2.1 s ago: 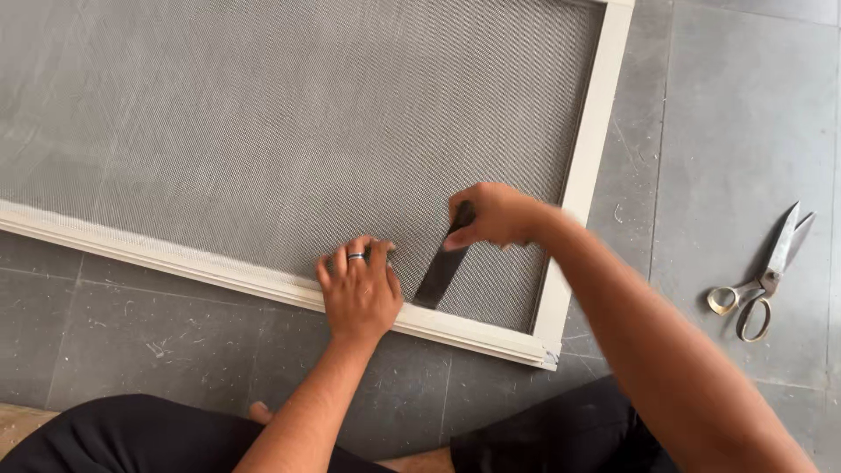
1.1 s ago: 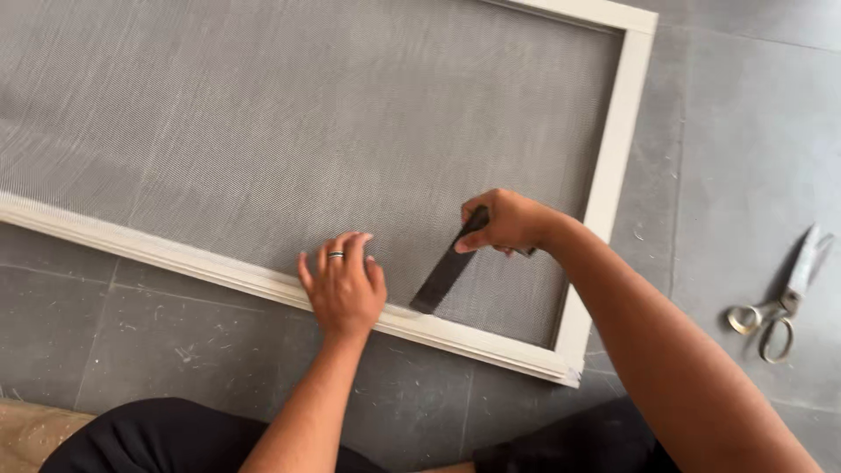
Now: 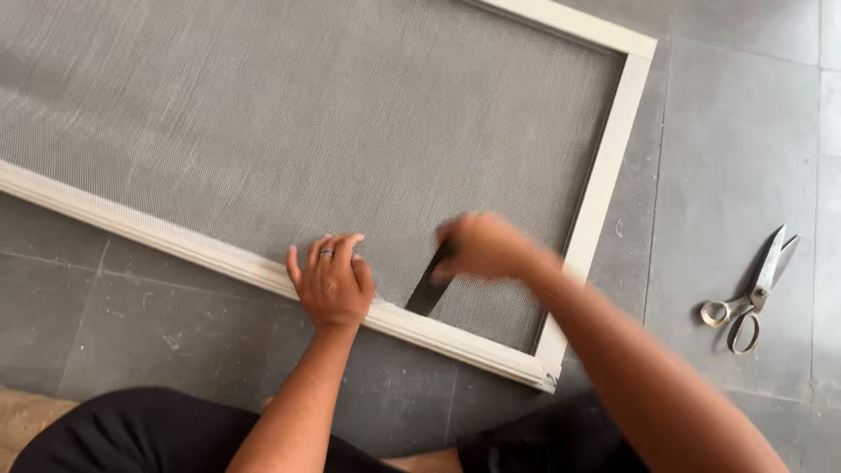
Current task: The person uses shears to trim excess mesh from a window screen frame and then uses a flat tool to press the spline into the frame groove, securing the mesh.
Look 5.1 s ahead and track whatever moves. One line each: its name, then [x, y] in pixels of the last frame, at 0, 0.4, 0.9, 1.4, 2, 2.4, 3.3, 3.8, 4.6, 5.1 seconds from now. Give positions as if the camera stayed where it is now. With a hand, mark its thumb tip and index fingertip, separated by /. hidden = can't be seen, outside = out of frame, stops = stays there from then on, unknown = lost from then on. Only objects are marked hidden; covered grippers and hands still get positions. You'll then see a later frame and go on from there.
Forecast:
dark metal L-shaped flat tool: [439, 267] [524, 238] [693, 175] [684, 159] [658, 167] [603, 186] [437, 203] [432, 245] [431, 267] [456, 281]
white-framed mesh window screen: [269, 116] [269, 116] [269, 116] [269, 116] [269, 116] [269, 116] [243, 144] [264, 113] stops
left hand: [353, 254]/[356, 236] [379, 254]/[375, 229] [517, 209]/[512, 167] [562, 109]/[559, 69] [532, 197]/[529, 164] [401, 301]/[387, 266] [306, 267]/[239, 273] [355, 270]/[335, 236] [364, 270]/[344, 240] [397, 341]/[376, 306]
right hand: [423, 282]/[428, 263] [535, 232]/[546, 232] [706, 186]/[697, 192] [696, 170]/[688, 178] [670, 178]/[664, 185] [614, 200]/[613, 204] [437, 199]/[454, 200] [435, 238]/[448, 235] [416, 276]/[430, 260] [464, 271]/[476, 260]

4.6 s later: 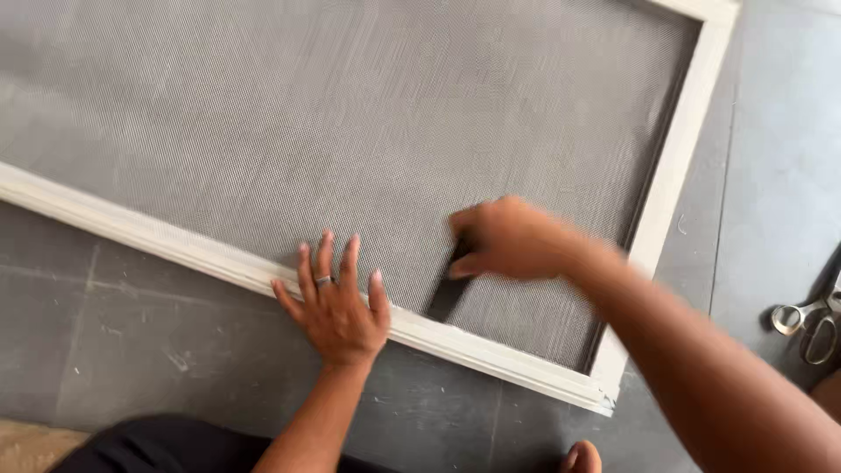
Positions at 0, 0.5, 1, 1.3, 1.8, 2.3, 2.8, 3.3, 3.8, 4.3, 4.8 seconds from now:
dark metal L-shaped flat tool: [459, 269] [483, 281] [519, 271] [527, 271] [546, 52] outside outside outside [494, 265] [467, 260] [465, 255]
left hand: [380, 270]/[356, 237] [417, 345]/[393, 307] [437, 355]/[425, 308] [441, 314]/[431, 304] [444, 295]/[430, 304] [445, 292]/[429, 291] [453, 295]/[440, 276] [464, 340]/[455, 291] [420, 290]/[416, 227] [412, 319]/[432, 245] [346, 248]/[300, 218]
right hand: [443, 281]/[457, 261] [492, 270]/[504, 257] [525, 264]/[539, 252] [532, 265]/[546, 257] [555, 71]/[537, 36] [535, 26]/outside [525, 27]/outside [548, 4]/outside [500, 257]/[508, 252] [470, 258]/[477, 252] [472, 247]/[474, 241]

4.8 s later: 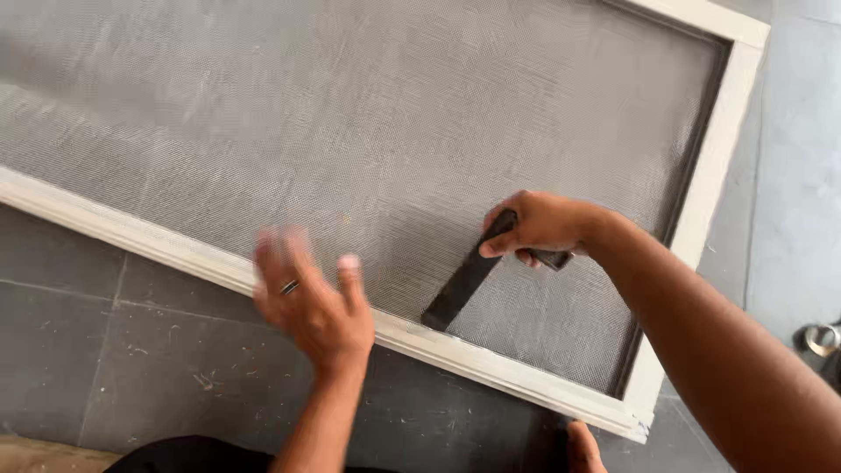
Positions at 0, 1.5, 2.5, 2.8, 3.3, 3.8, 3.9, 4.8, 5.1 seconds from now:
dark metal L-shaped flat tool: [478, 261] [471, 274] [472, 337] [626, 278] [647, 296] [644, 292] [639, 289] [629, 291] [619, 297]
white-framed mesh window screen: [296, 102] [296, 102] [296, 102] [296, 102] [328, 108] [362, 167] [363, 175] [374, 123] [374, 123]
left hand: [364, 258]/[318, 227] [351, 261]/[286, 245] [345, 261]/[285, 246] [429, 367]/[435, 318] [416, 356]/[431, 318] [499, 405]/[508, 343] [510, 406]/[515, 347] [506, 390]/[514, 344] [522, 398]/[533, 354]
right hand: [485, 255]/[487, 248] [481, 264]/[488, 261] [462, 304]/[471, 282] [609, 257]/[615, 253] [614, 266]/[623, 264] [618, 260]/[626, 256] [611, 260]/[622, 251] [589, 254]/[602, 261] [582, 259]/[594, 267]

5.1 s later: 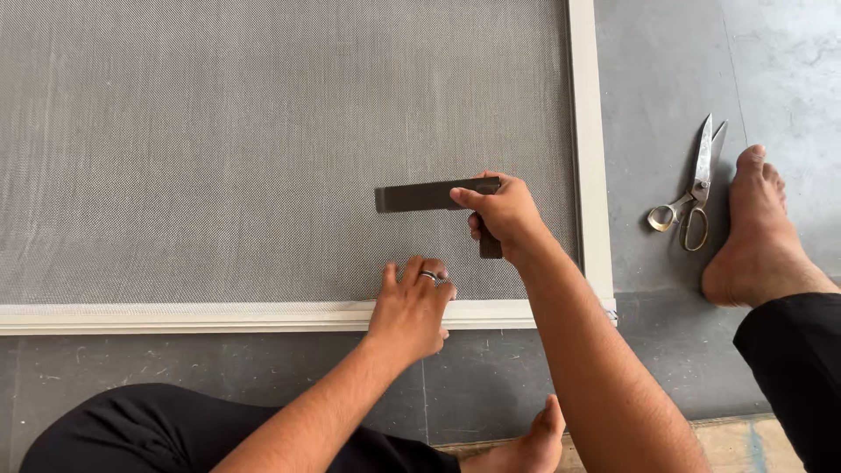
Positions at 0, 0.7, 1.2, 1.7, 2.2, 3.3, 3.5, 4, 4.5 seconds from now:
dark metal L-shaped flat tool: [444, 196] [523, 171] [664, 232] [655, 239] stops
left hand: [441, 331]/[444, 291] [334, 328]/[339, 272] [337, 289]/[338, 276] [342, 287]/[339, 273] [344, 261]/[342, 261] [274, 281]/[282, 256] [266, 265]/[266, 255] [243, 273]/[250, 252] [239, 248]/[239, 253]
right hand: [454, 191]/[467, 197] [553, 163]/[551, 175] [700, 246]/[694, 259] [375, 293]/[377, 273] [362, 265]/[367, 264] [297, 278]/[309, 264] [289, 265]/[299, 260] [263, 270]/[279, 256] [259, 257]/[273, 257]

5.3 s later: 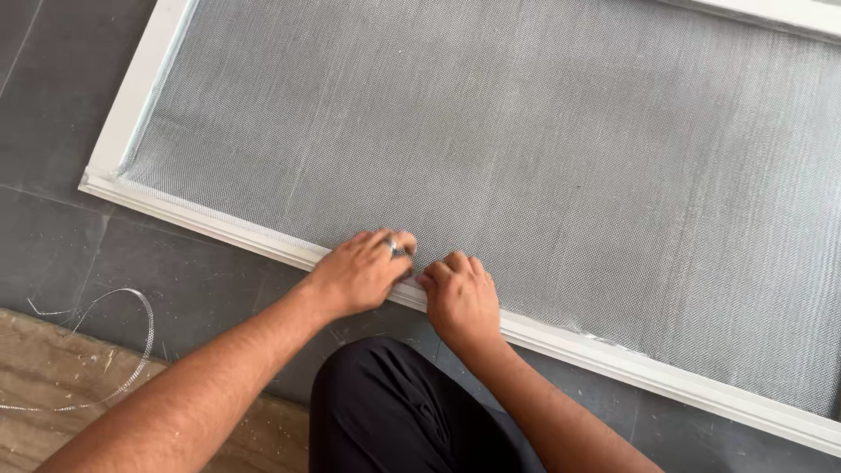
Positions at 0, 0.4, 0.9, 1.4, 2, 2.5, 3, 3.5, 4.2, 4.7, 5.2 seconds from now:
dark metal L-shaped flat tool: outside outside outside outside outside outside outside outside [700, 229] [650, 246] [605, 262]
left hand: [402, 272]/[402, 269] [380, 299]/[384, 275] [369, 283]/[371, 285] [325, 320]/[331, 301] [310, 327]/[312, 298] [285, 316]/[292, 303] [376, 317]/[378, 290] [521, 319]/[520, 305] [536, 300]/[526, 291] [534, 298]/[528, 274] [506, 275]/[508, 255]
right hand: [422, 275]/[428, 273] [396, 303]/[407, 286] [395, 287]/[401, 286] [344, 327]/[356, 311] [327, 324]/[339, 311] [316, 307]/[324, 302] [570, 229]/[569, 217] outside [741, 228]/[750, 224] [570, 257]/[593, 243] [601, 257]/[615, 245]

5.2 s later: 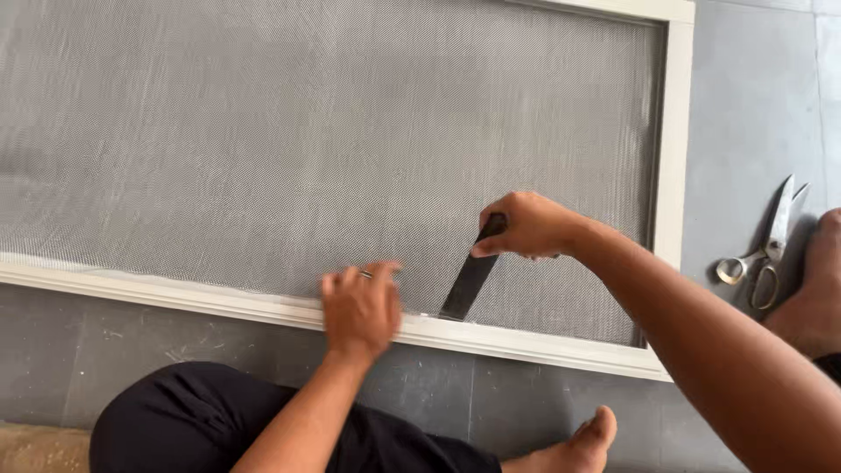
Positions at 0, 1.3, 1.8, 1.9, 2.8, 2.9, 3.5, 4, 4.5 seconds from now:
dark metal L-shaped flat tool: [478, 260] [400, 239] [365, 273] [378, 269] [527, 212] [513, 227] [494, 236] [492, 232] [491, 228]
left hand: [390, 281]/[392, 261] [307, 264]/[249, 261] [309, 254]/[251, 252] [310, 255]/[253, 255] [436, 330]/[423, 288] [439, 340]/[437, 294] [439, 327]/[447, 292] [434, 334]/[443, 291] [429, 333]/[441, 296]
right hand: [469, 256]/[482, 244] [414, 234]/[426, 226] [380, 270]/[392, 248] [393, 268]/[405, 259] [533, 202]/[546, 203] [521, 211]/[532, 211] [493, 218]/[506, 218] [491, 218]/[502, 218] [489, 212]/[503, 215]

